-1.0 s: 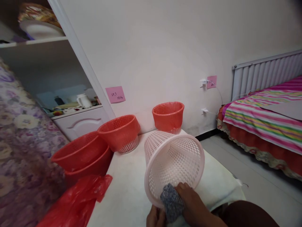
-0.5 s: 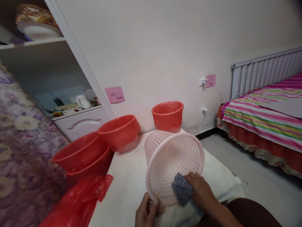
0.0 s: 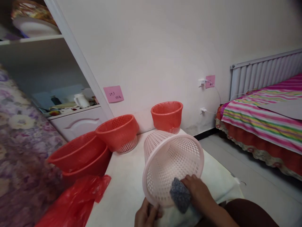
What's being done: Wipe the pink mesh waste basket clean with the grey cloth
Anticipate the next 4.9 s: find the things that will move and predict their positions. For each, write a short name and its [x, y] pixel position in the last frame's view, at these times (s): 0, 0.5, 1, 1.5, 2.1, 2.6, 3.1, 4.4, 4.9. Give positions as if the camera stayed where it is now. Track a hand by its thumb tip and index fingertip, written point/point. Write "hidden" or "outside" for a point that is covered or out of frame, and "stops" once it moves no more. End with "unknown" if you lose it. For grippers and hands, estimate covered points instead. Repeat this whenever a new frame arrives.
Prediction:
grey cloth: [180, 194] [171, 201] [185, 184] [177, 197] [171, 202] [183, 187] [180, 193] hidden hidden
left hand: [158, 203]/[159, 201] [165, 205]/[166, 201] [156, 200]/[155, 203] [161, 202]/[162, 200] [166, 203]/[166, 201] [159, 200]/[158, 203] [161, 202]/[161, 200] [158, 203]/[156, 198] [161, 204]/[160, 201]
right hand: [190, 188]/[180, 185] [180, 203]/[172, 193] [196, 186]/[186, 178] [187, 193]/[178, 189] [180, 201]/[172, 195] [195, 188]/[184, 180] [191, 190]/[181, 184] unknown

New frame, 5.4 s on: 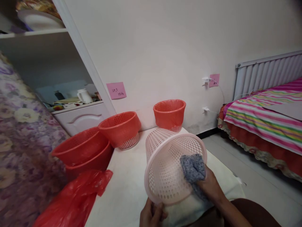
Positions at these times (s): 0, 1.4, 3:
grey cloth: [194, 172] hidden [165, 180]
left hand: [162, 201]/[162, 199] [159, 194]/[159, 188] unknown

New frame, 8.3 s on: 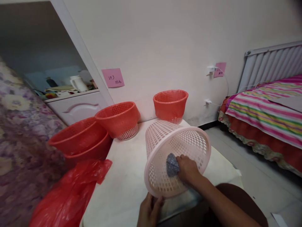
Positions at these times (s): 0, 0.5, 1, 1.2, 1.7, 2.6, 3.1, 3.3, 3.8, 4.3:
pink mesh waste basket: [176, 156] [178, 155] [176, 156] [175, 156] [173, 157] [170, 157] [169, 157] [171, 155] [172, 155] [176, 153]
grey cloth: [172, 165] [168, 168] [164, 171] [164, 178] [171, 168] [167, 172] [178, 156] [178, 162] [169, 171] [170, 172]
left hand: [162, 195]/[163, 192] [161, 193]/[163, 190] [167, 195]/[169, 196] [164, 194]/[166, 194] [165, 194]/[166, 197] [165, 194]/[165, 195] [157, 193]/[156, 191] [164, 193]/[164, 194] [162, 192]/[162, 190] [169, 190]/[170, 192]

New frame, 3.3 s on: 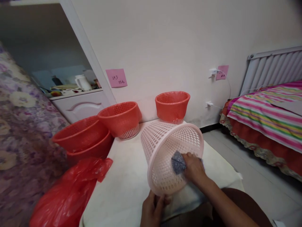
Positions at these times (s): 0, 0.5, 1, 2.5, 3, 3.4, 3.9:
grey cloth: [178, 163] [170, 171] [170, 173] [180, 155] [167, 174] [173, 161] [168, 168]
right hand: [189, 168]/[181, 157] [176, 178]/[167, 166] [178, 179]/[172, 168] [190, 164]/[184, 151] [170, 178]/[164, 170] [181, 167]/[176, 155] [170, 167]/[166, 161]

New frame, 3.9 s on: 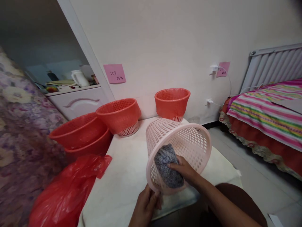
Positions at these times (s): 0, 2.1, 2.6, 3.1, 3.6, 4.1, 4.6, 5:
pink mesh waste basket: [177, 153] hidden hidden [179, 164] [177, 163] [179, 163] [182, 163] [176, 163]
grey cloth: [168, 165] [164, 179] [162, 175] [161, 171] [164, 180] [164, 179] [164, 179] [167, 195]
right hand: [170, 164]/[165, 159] [172, 180]/[164, 176] unknown

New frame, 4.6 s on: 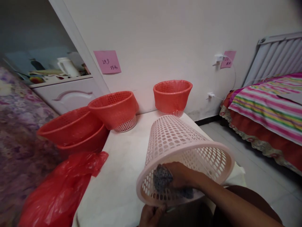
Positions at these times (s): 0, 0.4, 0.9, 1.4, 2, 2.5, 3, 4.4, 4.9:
grey cloth: [163, 178] [166, 197] hidden hidden [173, 185] [170, 175] [168, 167] hidden [177, 189]
left hand: [165, 203]/[167, 204] [153, 197]/[153, 188] [163, 195]/[161, 186] [164, 196]/[162, 187] [155, 194]/[154, 186] [165, 194]/[163, 184] [165, 196]/[164, 184] [167, 197]/[167, 186] [162, 192]/[157, 184]
right hand: [168, 187]/[161, 177] [177, 207]/[166, 194] unknown

